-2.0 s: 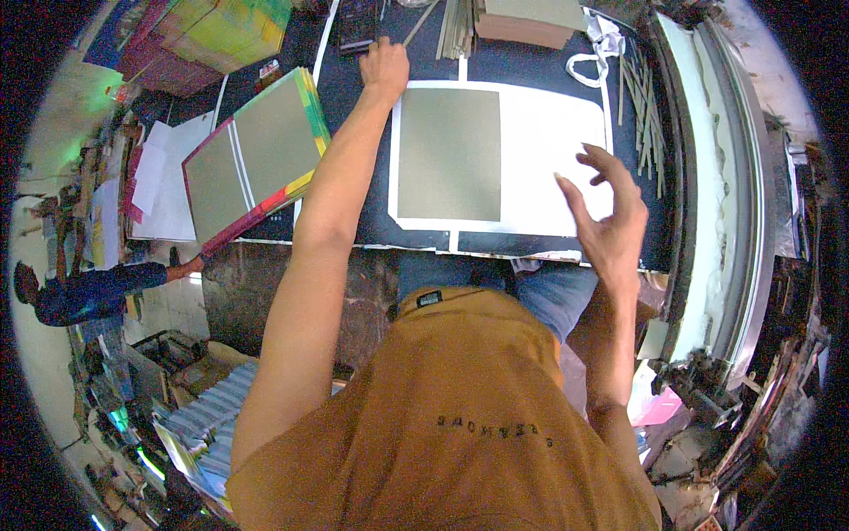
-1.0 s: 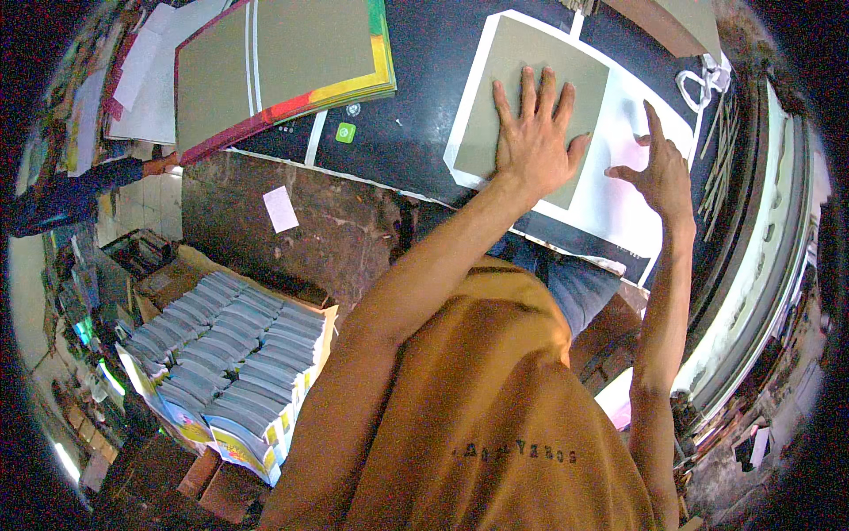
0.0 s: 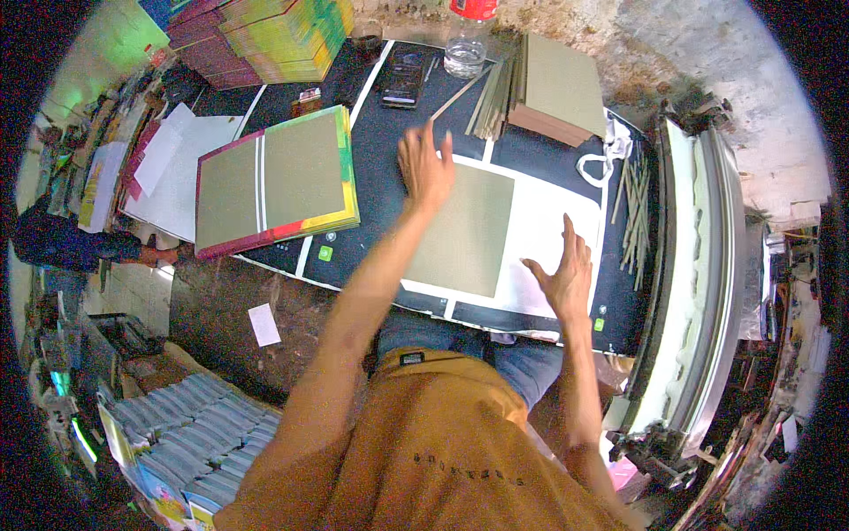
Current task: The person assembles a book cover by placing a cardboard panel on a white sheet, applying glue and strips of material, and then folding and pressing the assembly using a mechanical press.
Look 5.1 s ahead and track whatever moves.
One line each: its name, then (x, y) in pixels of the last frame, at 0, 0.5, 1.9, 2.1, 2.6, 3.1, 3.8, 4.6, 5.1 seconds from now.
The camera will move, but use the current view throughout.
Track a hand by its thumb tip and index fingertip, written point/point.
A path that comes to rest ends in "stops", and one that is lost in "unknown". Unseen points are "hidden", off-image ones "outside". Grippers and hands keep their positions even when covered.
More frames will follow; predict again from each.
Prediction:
thin grey cardboard strip: (458, 94) (445, 162) (503, 232) (504, 233) (500, 241) (508, 237) hidden hidden hidden
thin grey cardboard strip: hidden hidden hidden hidden hidden hidden (467, 100) (512, 234) (502, 232)
left hand: (449, 145)/(430, 131) (390, 175)/(391, 167) (508, 238)/(510, 200) (506, 238)/(508, 200) (504, 239)/(508, 200) (503, 224)/(504, 187) (432, 119)/(429, 116) (504, 209)/(506, 180) (504, 238)/(510, 204)
right hand: (528, 263)/(567, 212) (529, 271)/(566, 215) (499, 262)/(489, 270) (500, 269)/(489, 279) (520, 328)/(520, 328) (497, 299)/(507, 278) (602, 244)/(624, 231) (507, 271)/(500, 280) (501, 264)/(493, 273)

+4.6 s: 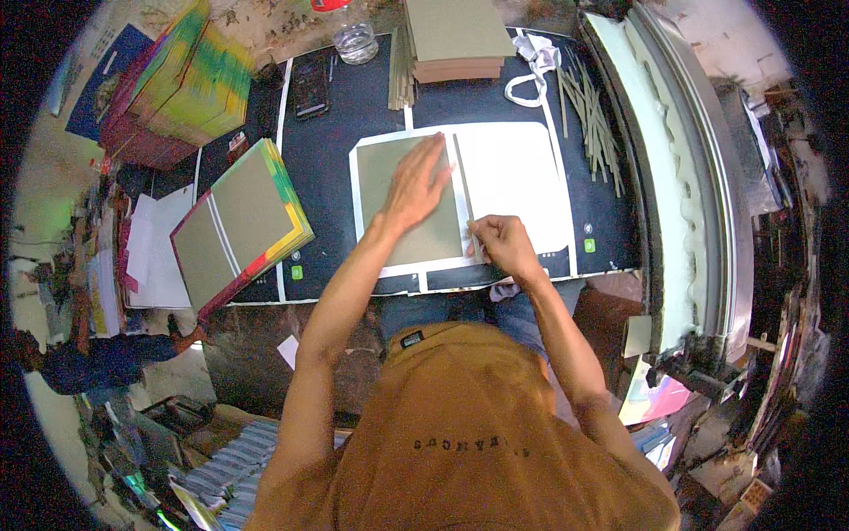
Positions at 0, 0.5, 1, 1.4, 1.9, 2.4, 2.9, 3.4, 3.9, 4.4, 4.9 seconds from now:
thin grey cardboard strip: (464, 186) (457, 187) (457, 192) (459, 196) (459, 190) (602, 114) hidden hidden hidden hidden hidden
thin grey cardboard strip: hidden hidden hidden hidden hidden hidden (431, 162) (465, 188) (457, 186) (457, 194) (459, 194)
left hand: (447, 165)/(440, 136) (461, 192)/(455, 158) (459, 192)/(453, 157) (460, 192)/(455, 157) (445, 176)/(438, 149) (388, 93)/(380, 93) (351, 128)/(346, 115) (446, 161)/(438, 133) (462, 189)/(456, 155) stops
right hand: (472, 224)/(470, 236) (467, 219)/(464, 231) (472, 252)/(473, 257) (494, 273)/(497, 260) (477, 255)/(480, 230) (597, 151)/(608, 135) (496, 184)/(514, 130) (470, 225)/(468, 241) (461, 218)/(459, 236) (470, 249)/(464, 261) (495, 268)/(493, 278)

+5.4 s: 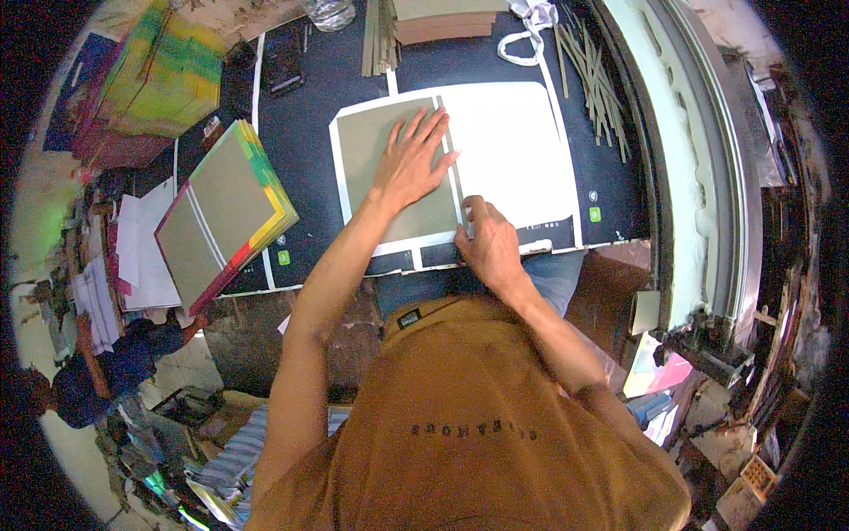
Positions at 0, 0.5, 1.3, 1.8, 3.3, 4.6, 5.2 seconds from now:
thin grey cardboard strip: (450, 159) (549, 102) hidden hidden hidden hidden hidden
thin grey cardboard strip: hidden hidden (403, 94) (460, 161) (451, 161) (578, 70) (578, 70)
thin grey cardboard strip: hidden hidden hidden hidden hidden (354, 87) (461, 148)
left hand: (454, 154)/(444, 116) (358, 70)/(346, 72) (315, 84)/(318, 81) (435, 121)/(424, 97) (456, 153)/(444, 114) (264, 62)/(247, 51) (444, 132)/(432, 103)
right hand: (465, 230)/(471, 203) (551, 162)/(559, 135) (456, 112)/(460, 75) (472, 202)/(473, 211) (478, 235)/(484, 223) (449, 133)/(459, 84) (468, 192)/(466, 206)

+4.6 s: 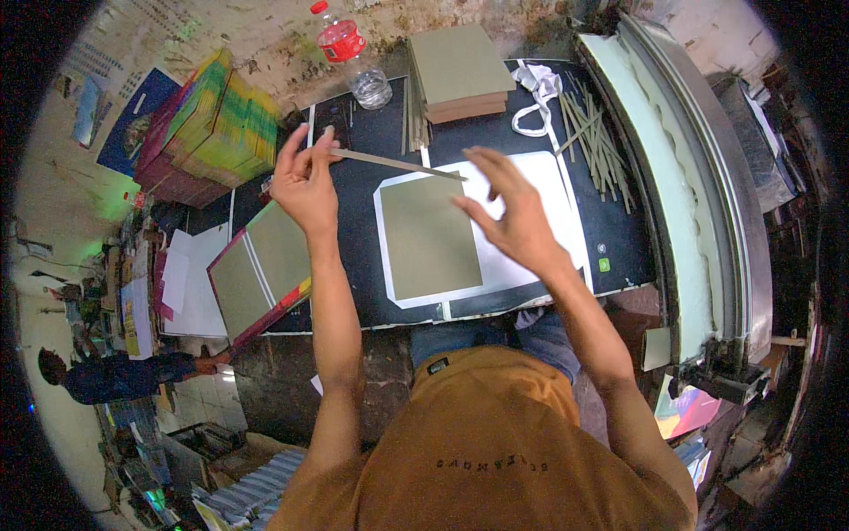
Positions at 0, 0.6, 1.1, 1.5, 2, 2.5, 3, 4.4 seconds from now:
thin grey cardboard strip: (395, 163) (485, 214) (477, 224) (477, 226) (479, 228) (477, 221) (601, 134) hidden
bundle of grey cardboard strips: (415, 115) (415, 115) (415, 115) (415, 115) (415, 115) (415, 115) (415, 115) (398, 111)
left hand: (325, 138)/(310, 126) (470, 201)/(459, 175) (483, 224)/(474, 192) (482, 223)/(473, 191) (482, 223)/(472, 190) (458, 203)/(455, 180) (408, 132)/(386, 131) (381, 133)/(377, 135)
right hand: (469, 200)/(474, 161) (491, 252)/(490, 265) (485, 263)/(484, 277) (490, 273)/(486, 286) (511, 301)/(509, 314) (495, 281)/(497, 258) (595, 169)/(603, 160) (567, 204)/(579, 193)

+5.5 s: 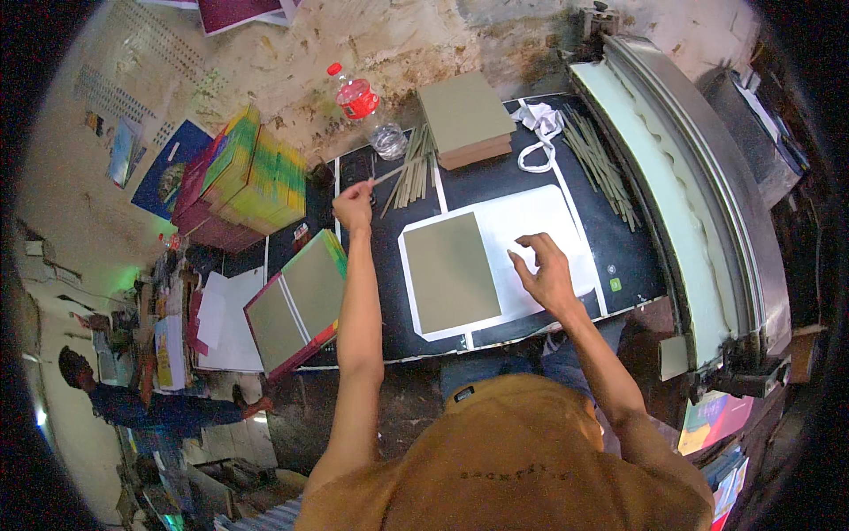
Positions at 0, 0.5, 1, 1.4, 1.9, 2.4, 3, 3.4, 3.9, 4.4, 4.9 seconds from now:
thin grey cardboard strip: (397, 170) (476, 263) (499, 259) (496, 258) (499, 262) (499, 262) (498, 262) (498, 262) (497, 263) (496, 259) (602, 162)
left hand: (374, 183)/(369, 183) (440, 226)/(443, 218) (497, 245)/(489, 221) (502, 250)/(490, 225) (503, 252)/(491, 227) (503, 252)/(491, 226) (511, 282)/(495, 242) unknown
right hand: (515, 255)/(521, 241) (501, 292)/(502, 302) (506, 283)/(508, 299) (504, 285)/(506, 300) (532, 328)/(534, 340) (522, 313)/(522, 303) (524, 315)/(523, 306) (545, 297)/(549, 289) (524, 307)/(522, 295) (517, 310)/(517, 282) (607, 206)/(613, 185)

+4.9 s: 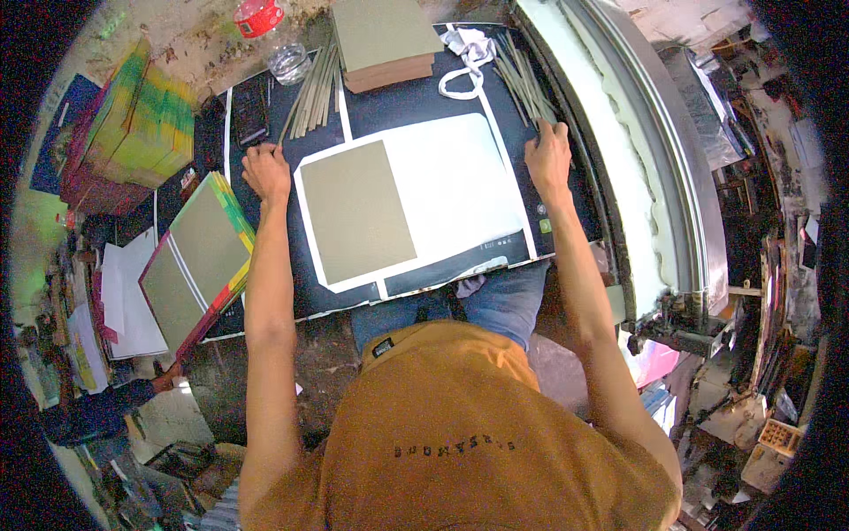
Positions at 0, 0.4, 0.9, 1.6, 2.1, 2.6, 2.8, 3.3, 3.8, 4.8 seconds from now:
thin grey cardboard strip: (292, 113) (268, 167) (401, 209) (400, 200) (401, 198) (402, 199) (403, 200) (402, 198) stops
left hand: (280, 147)/(271, 148) (242, 201)/(237, 195) (355, 145)/(352, 134) (408, 193)/(397, 157) (409, 192)/(395, 155) (410, 193)/(395, 154) (411, 193)/(396, 154) (410, 194)/(397, 154) (423, 240)/(402, 181) (417, 218)/(399, 164)
right hand: (533, 142)/(542, 121) (471, 130)/(483, 91) (432, 243)/(430, 255) (413, 228)/(409, 238) (413, 227)/(409, 238) (431, 256)/(431, 269) (451, 255)/(449, 264) (436, 258)/(431, 240) (457, 253)/(458, 231) (457, 255)/(458, 226)

